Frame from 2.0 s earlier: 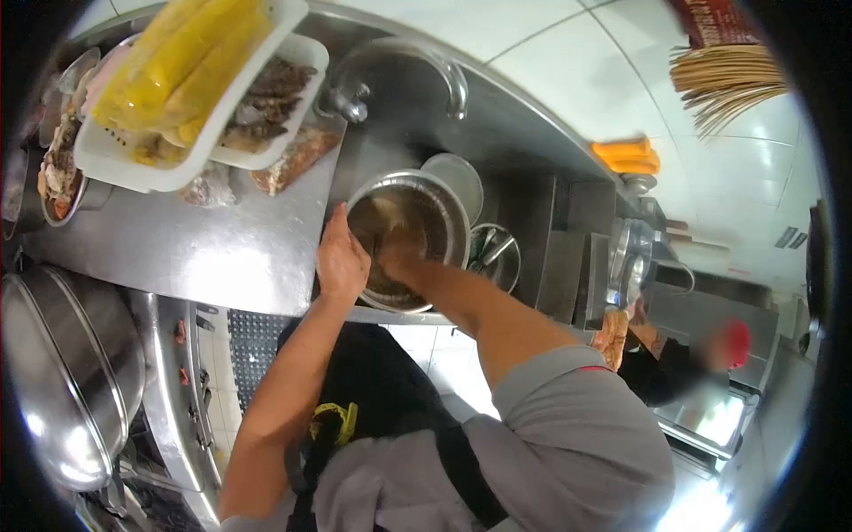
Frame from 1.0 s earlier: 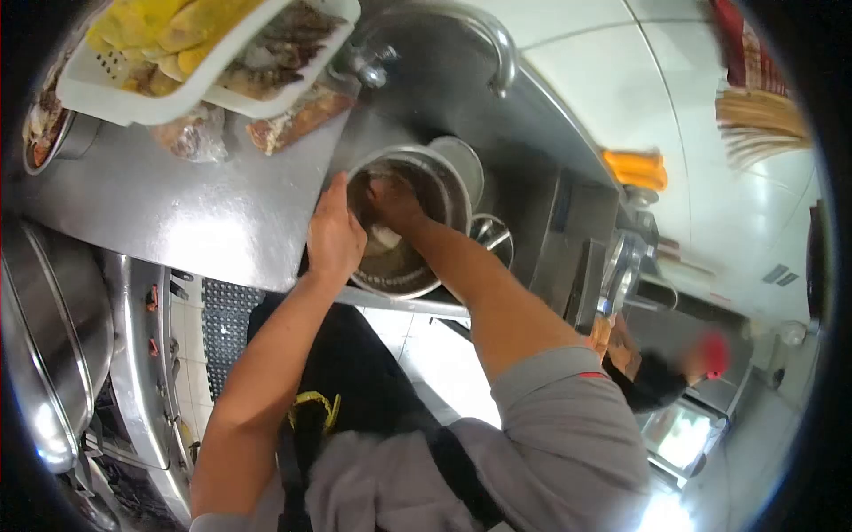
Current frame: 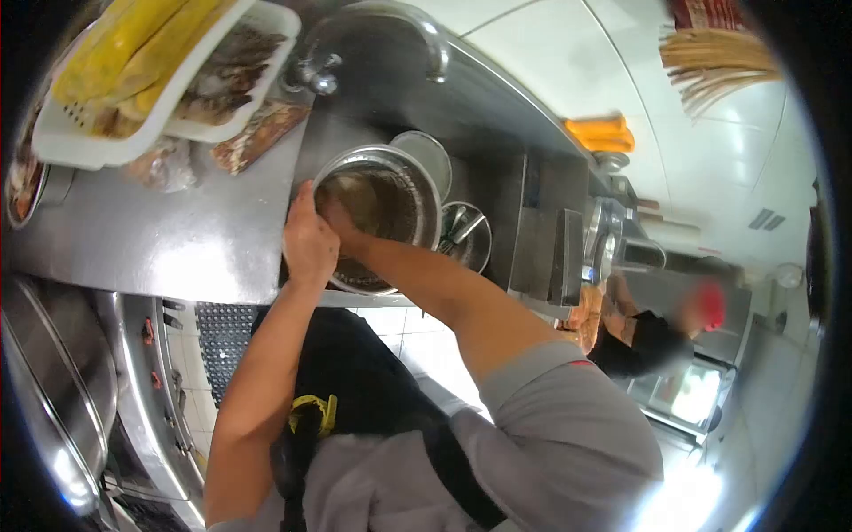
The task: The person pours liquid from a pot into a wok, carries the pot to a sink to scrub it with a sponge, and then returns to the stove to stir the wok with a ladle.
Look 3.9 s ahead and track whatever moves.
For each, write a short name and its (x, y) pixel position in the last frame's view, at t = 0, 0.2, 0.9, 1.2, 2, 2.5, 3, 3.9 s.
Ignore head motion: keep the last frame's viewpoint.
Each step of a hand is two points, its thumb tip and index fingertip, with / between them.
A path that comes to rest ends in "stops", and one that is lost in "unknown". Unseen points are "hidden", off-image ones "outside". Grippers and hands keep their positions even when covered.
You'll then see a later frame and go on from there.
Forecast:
green and grey sponge: hidden hidden hidden hidden hidden (398, 175) (350, 153) (412, 156)
left hand: (314, 214)/(306, 181) (314, 211)/(308, 179) (316, 209)/(310, 177) (313, 210)/(308, 179) (317, 209)/(306, 181) (314, 222)/(304, 184) (338, 180)/(329, 161) (340, 171)/(336, 152)
right hand: (308, 214)/(302, 201) (321, 225)/(311, 204) (315, 224)/(309, 200) (332, 213)/(343, 197) (297, 218)/(300, 212) (415, 205)/(401, 192) (363, 167)/(340, 133) (408, 170)/(413, 141)

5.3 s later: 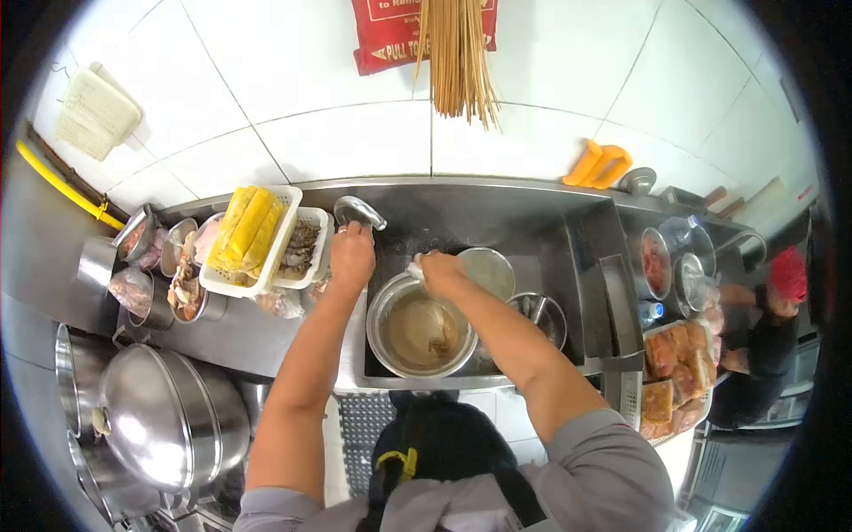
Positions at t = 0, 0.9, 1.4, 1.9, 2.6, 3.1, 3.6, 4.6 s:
green and grey sponge: (415, 270) (419, 275) (422, 260) (386, 260) (404, 249) (447, 251) (507, 294) (421, 241)
left hand: (362, 242)/(363, 233) (407, 269)/(434, 272) (415, 265)/(431, 265) (393, 249)/(423, 259) (397, 237)/(422, 245) (415, 256)/(418, 253) (436, 264)/(437, 267) (411, 255)/(418, 254)
right hand: (426, 275)/(422, 262) (416, 283)/(422, 276) (414, 262)/(426, 268) (384, 273)/(384, 252) (391, 259)/(406, 245) (439, 258)/(453, 246) (499, 285)/(507, 277) (419, 252)/(428, 246)

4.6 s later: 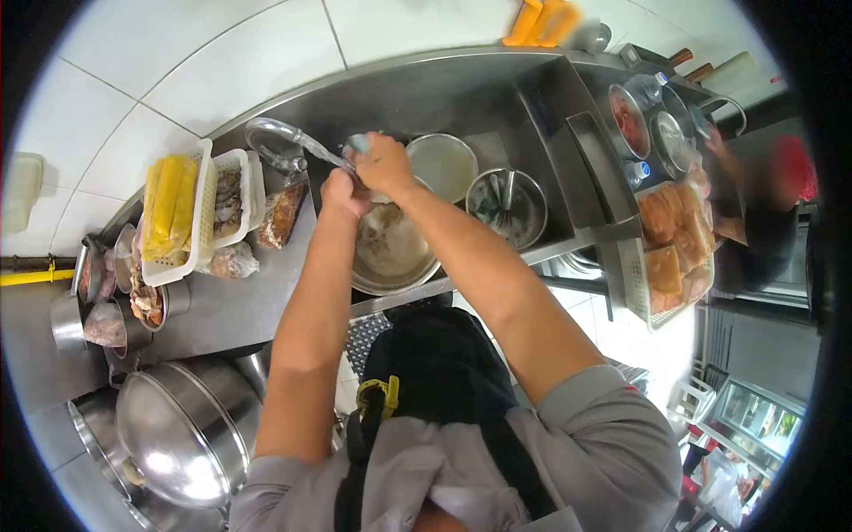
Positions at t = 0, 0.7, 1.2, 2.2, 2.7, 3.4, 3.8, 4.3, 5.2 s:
steel pot with yellow-stained outside: (393, 243) (384, 225) (382, 230) (383, 212) (376, 223) (374, 215) (414, 174) (452, 155) (362, 185)
green and grey sponge: (357, 144) (493, 216) stops
left hand: (351, 162)/(358, 159) (364, 160)/(368, 162) (335, 170)/(355, 160) (340, 150)/(352, 155) (331, 169)/(339, 163) (313, 231)/(295, 211) (393, 202)/(368, 188) (421, 197)/(429, 192) (321, 227)/(288, 204)
right hand: (355, 155)/(364, 146) (414, 193)/(418, 181) (345, 190)/(339, 168) (424, 212)/(430, 183) (344, 168)/(346, 153) (423, 176)/(418, 155) (391, 156)/(375, 140) (379, 183)/(363, 163) (344, 202)/(329, 197)

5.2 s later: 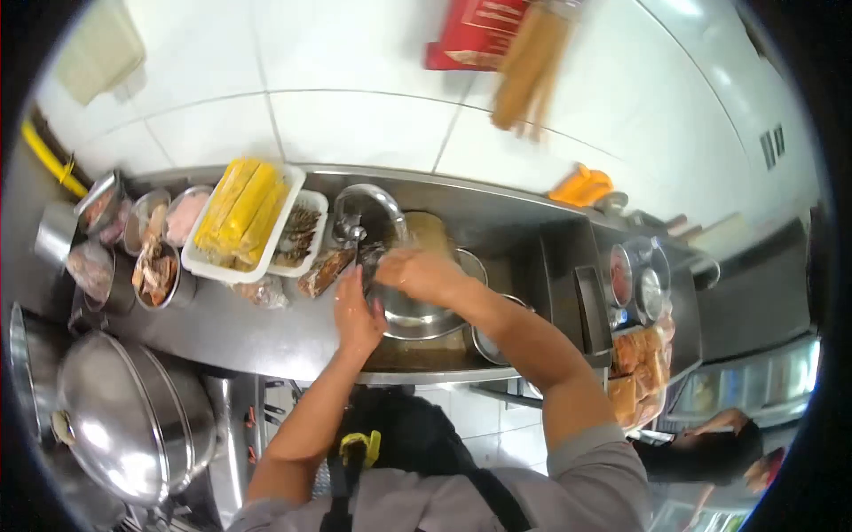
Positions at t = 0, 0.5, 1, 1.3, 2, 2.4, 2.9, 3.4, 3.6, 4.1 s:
steel pot with yellow-stained outside: (419, 277) (410, 308) (421, 310) (438, 295) (405, 306) (397, 297) (446, 278) (408, 292) (406, 293) (419, 288)
left hand: (375, 297)/(358, 266) (356, 312)/(353, 298) (372, 281)/(378, 265) (414, 287)/(414, 279) (446, 279)/(453, 279) (444, 288)/(437, 279) (396, 245)/(399, 241) (437, 286)/(431, 271) (457, 278)/(461, 277) (360, 230)/(347, 220)
right hand: (402, 285)/(392, 276) (421, 263)/(414, 255) (457, 274)/(451, 262) (471, 265)/(466, 251) (445, 271)/(438, 256) (405, 258)/(403, 250) (421, 281)/(415, 257) (440, 257)/(428, 234) (443, 258)/(432, 237) (464, 256)/(455, 233)

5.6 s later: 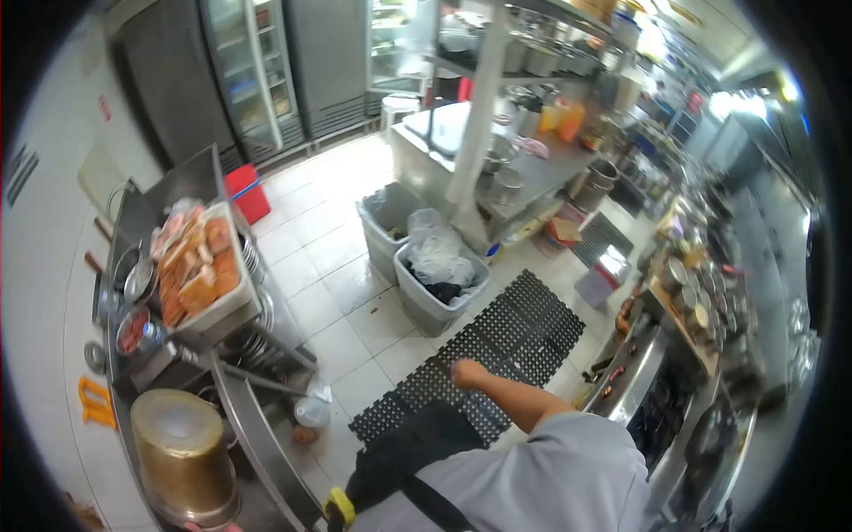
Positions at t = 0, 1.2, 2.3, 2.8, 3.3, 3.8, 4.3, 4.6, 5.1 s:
steel pot with yellow-stained outside: (184, 455) (613, 165) (656, 154) (656, 155) (664, 153) (700, 170) (715, 198) (715, 210) (714, 209)
left hand: (175, 524)/(173, 501) (589, 141)/(592, 144) (648, 135)/(650, 138) (648, 137)/(649, 139) (659, 135)/(660, 138) (702, 155)/(701, 154) (714, 189)/(716, 188) (712, 197)/(714, 197) (708, 196)/(711, 197)
right hand: (454, 378)/(457, 377) (599, 369)/(596, 371) (662, 214)/(661, 216) (677, 206)/(676, 208) (671, 194)/(669, 197) (687, 196)/(686, 198) (691, 213)/(690, 215) (682, 205)/(681, 207) (681, 210)/(681, 213)

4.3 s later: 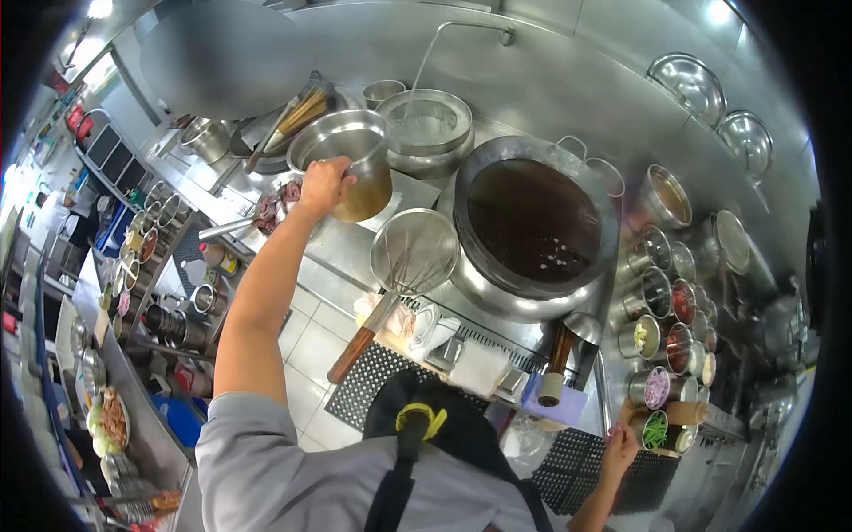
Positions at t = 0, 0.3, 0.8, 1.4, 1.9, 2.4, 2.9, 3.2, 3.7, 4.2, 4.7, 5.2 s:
steel pot with yellow-stained outside: (343, 164) (366, 169) stops
long steel ladle with wooden grip: (599, 376) (601, 381) (601, 382) (596, 377) (658, 303) (495, 67) (567, 141) (611, 258) (608, 336) (560, 305) (540, 237) (574, 208)
thin swivel faucet spout: (473, 25) (473, 25) (473, 25) (473, 25) (473, 25) (446, 18) (468, 20) (468, 20) (468, 20) hidden hidden hidden
left hand: (353, 181)/(346, 169) (360, 186)/(359, 179) (359, 207)/(361, 192) (322, 251)/(320, 244) (512, 303)/(516, 291) (508, 292)/(508, 290) (515, 296)/(512, 293) (530, 295)/(518, 291) (535, 297)/(524, 295) (363, 292)/(361, 277) (308, 434)/(306, 436) (310, 420)/(312, 420)
right hand: (620, 427)/(617, 425) (601, 457)/(597, 454) (610, 454)/(611, 452) (607, 455)/(613, 453) (622, 424)/(627, 417) (463, 111)/(488, 88) (524, 206)/(556, 173) (581, 359)/(611, 318) (630, 457)/(640, 418) (608, 416)/(607, 379) (583, 326)/(576, 285) (597, 272)/(596, 241)

